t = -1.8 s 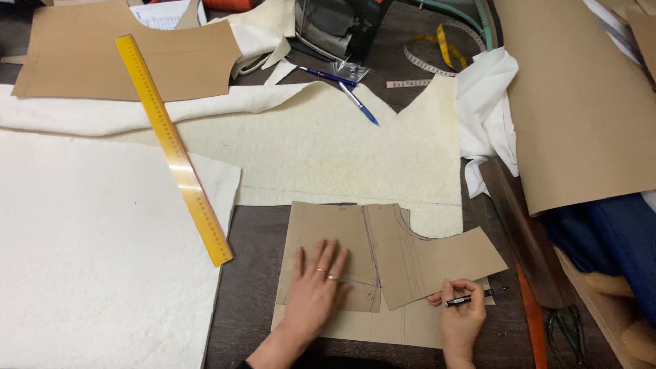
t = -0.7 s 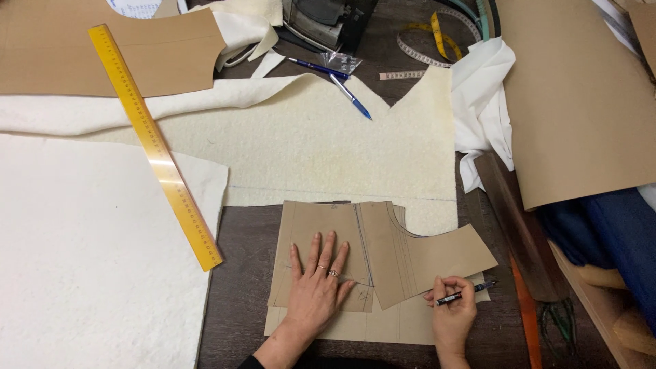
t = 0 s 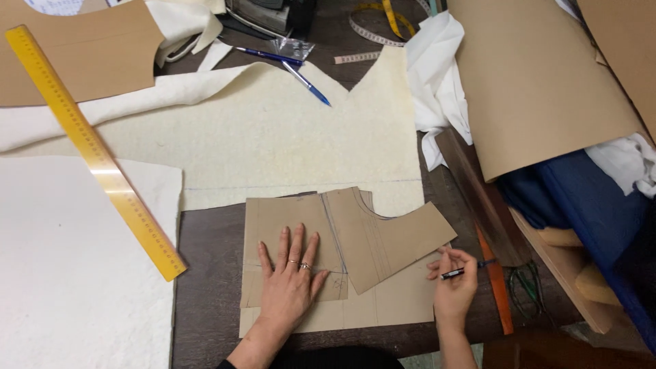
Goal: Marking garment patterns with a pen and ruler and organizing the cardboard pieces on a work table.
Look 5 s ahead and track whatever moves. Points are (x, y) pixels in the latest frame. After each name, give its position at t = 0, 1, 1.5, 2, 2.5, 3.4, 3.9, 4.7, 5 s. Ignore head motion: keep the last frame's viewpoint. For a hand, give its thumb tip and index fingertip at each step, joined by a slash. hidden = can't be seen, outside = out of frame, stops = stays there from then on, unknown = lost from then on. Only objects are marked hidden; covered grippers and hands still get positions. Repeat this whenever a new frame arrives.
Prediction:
black pen: (465, 270) (463, 255) stops
left hand: (328, 272)/(316, 234) (328, 269)/(314, 233) (331, 270)/(316, 232) (334, 267)/(320, 230) (329, 265)/(308, 227) (322, 258)/(299, 220) stops
right hand: (446, 257)/(447, 254) (438, 242)/(448, 241) (440, 243)/(450, 242) (445, 241)/(452, 243) (440, 243)/(448, 244) stops

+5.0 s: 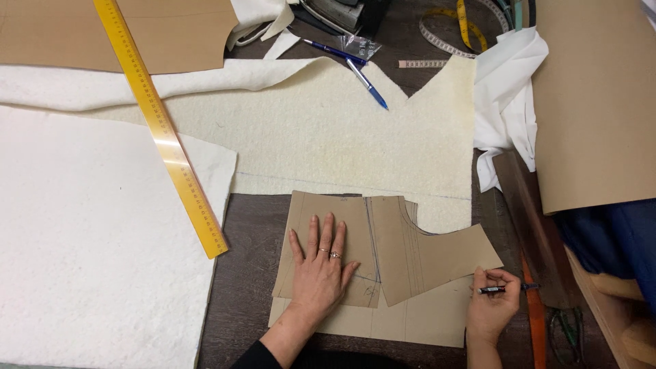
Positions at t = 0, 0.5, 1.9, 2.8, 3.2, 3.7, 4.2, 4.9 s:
left hand: (359, 263)/(343, 222) (358, 263)/(342, 222) (358, 263)/(342, 222) (356, 260)/(327, 203) stops

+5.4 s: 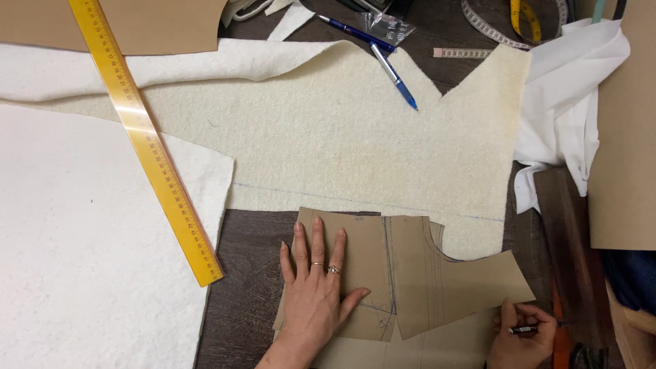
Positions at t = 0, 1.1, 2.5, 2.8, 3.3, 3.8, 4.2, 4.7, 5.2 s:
brown cardboard bodice pattern with dart: (396, 279) (394, 281) (395, 290) (399, 292) (386, 297) (363, 305) (356, 305) (348, 310) (343, 313)
black pen: (536, 328) (550, 355) (418, 330) (441, 301) (305, 238) (316, 251) (317, 247) stops
left hand: (369, 291)/(341, 229) (356, 280)/(350, 248) (353, 289)/(363, 253) (348, 290)/(363, 253) (363, 288)/(359, 264) (342, 301)/(321, 288) (312, 311)/(268, 308) (301, 312)/(270, 307) (303, 342)/(300, 313)
right hand: (511, 301)/(518, 309) (559, 332)/(554, 327) (407, 321)/(400, 302) (424, 287)/(410, 271) (292, 250)/(275, 241) (298, 265)/(291, 262) (298, 259)/(295, 257) (298, 259)/(296, 251) (301, 254)/(298, 247)

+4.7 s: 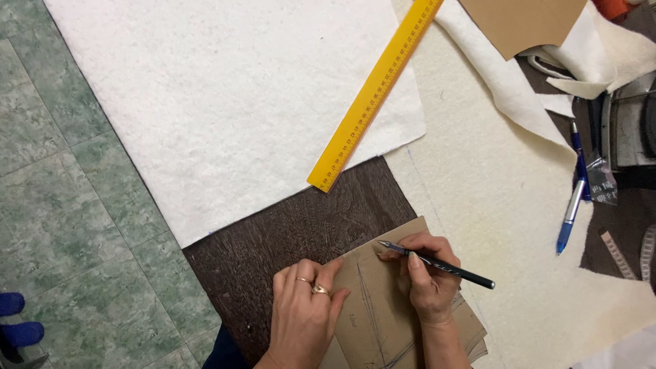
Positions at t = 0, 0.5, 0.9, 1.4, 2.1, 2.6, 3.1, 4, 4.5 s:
black pen: (436, 263) (440, 263) (439, 263) (431, 260) (412, 262) (414, 262) (413, 263) (421, 260) (420, 254)
left hand: (346, 289)/(338, 258) (369, 320)/(388, 297) (346, 309)/(391, 300) (347, 303)/(355, 276) (362, 308)/(367, 270) (362, 308)/(368, 269) (363, 305)/(368, 269) (371, 309)/(371, 272) (382, 356)/(394, 297)
right hand: (411, 255)/(410, 247) (418, 255)/(414, 246) (416, 254)/(413, 246) (406, 253)/(403, 242) (390, 258)/(382, 253) (391, 258)/(382, 253) (389, 258)/(381, 254) (398, 256)/(389, 249) (403, 249)/(392, 245)

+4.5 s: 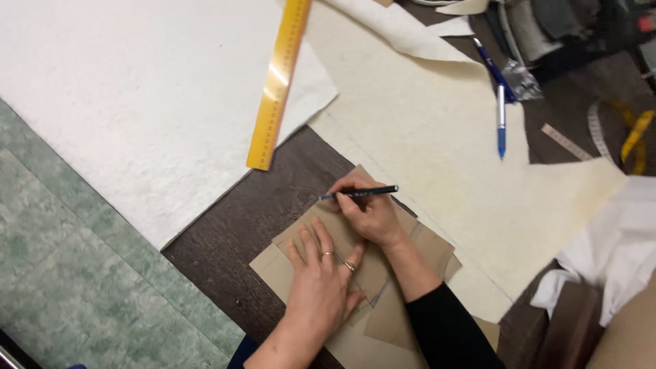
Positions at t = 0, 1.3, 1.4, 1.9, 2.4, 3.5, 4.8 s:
black pen: (357, 193) (315, 72) (352, 128) outside (430, 354) outside outside
yellow ruler: (286, 49) outside (329, 11) (416, 287) (380, 292) (363, 289) (366, 298)
left hand: (366, 296)/(360, 242) (312, 270)/(366, 245) (331, 265)/(325, 229) (360, 297)/(353, 238) (361, 295)/(332, 237) (356, 310)/(350, 250) (344, 307)/(341, 251)
right hand: (340, 193)/(332, 193) (290, 79)/(318, 55) (325, 130)/(355, 98) outside/(459, 352) (421, 357)/(423, 334) outside (435, 363)/(444, 349)

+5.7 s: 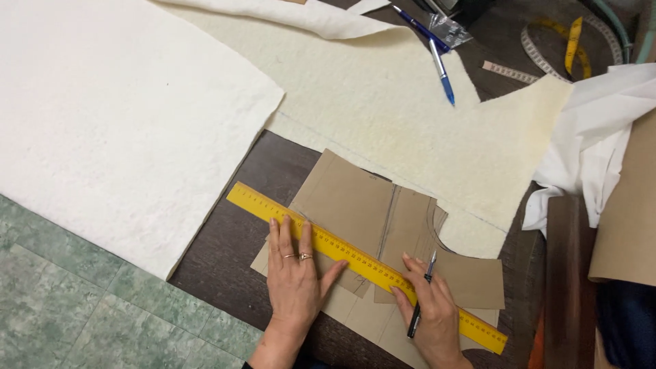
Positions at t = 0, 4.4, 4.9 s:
black pen: (422, 294) (360, 182) (350, 192)
yellow ruler: (364, 266) (336, 265) (346, 252)
left hand: (347, 262)/(306, 221) (309, 259)/(310, 247) (337, 255)/(311, 234)
right hand: (394, 289)/(402, 276) (345, 174)/(340, 171) (337, 184)/(333, 181)

